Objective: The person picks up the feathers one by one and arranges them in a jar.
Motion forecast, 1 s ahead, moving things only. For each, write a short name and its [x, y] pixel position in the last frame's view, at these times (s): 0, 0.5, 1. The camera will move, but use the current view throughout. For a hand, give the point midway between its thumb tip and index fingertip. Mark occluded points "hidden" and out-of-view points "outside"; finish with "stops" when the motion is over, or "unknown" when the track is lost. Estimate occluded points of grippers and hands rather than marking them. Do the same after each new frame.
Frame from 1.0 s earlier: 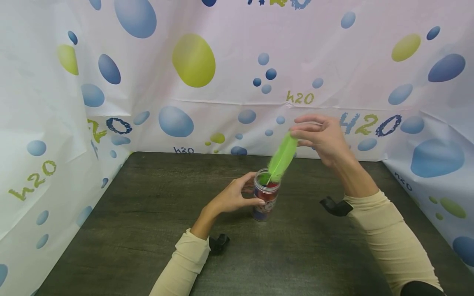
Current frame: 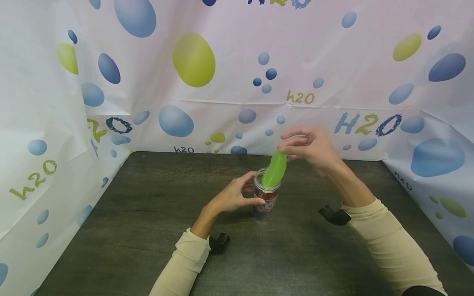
green feather: [274, 170] [265, 188] [265, 188]
right hand: [280, 144] [275, 156] [278, 157]

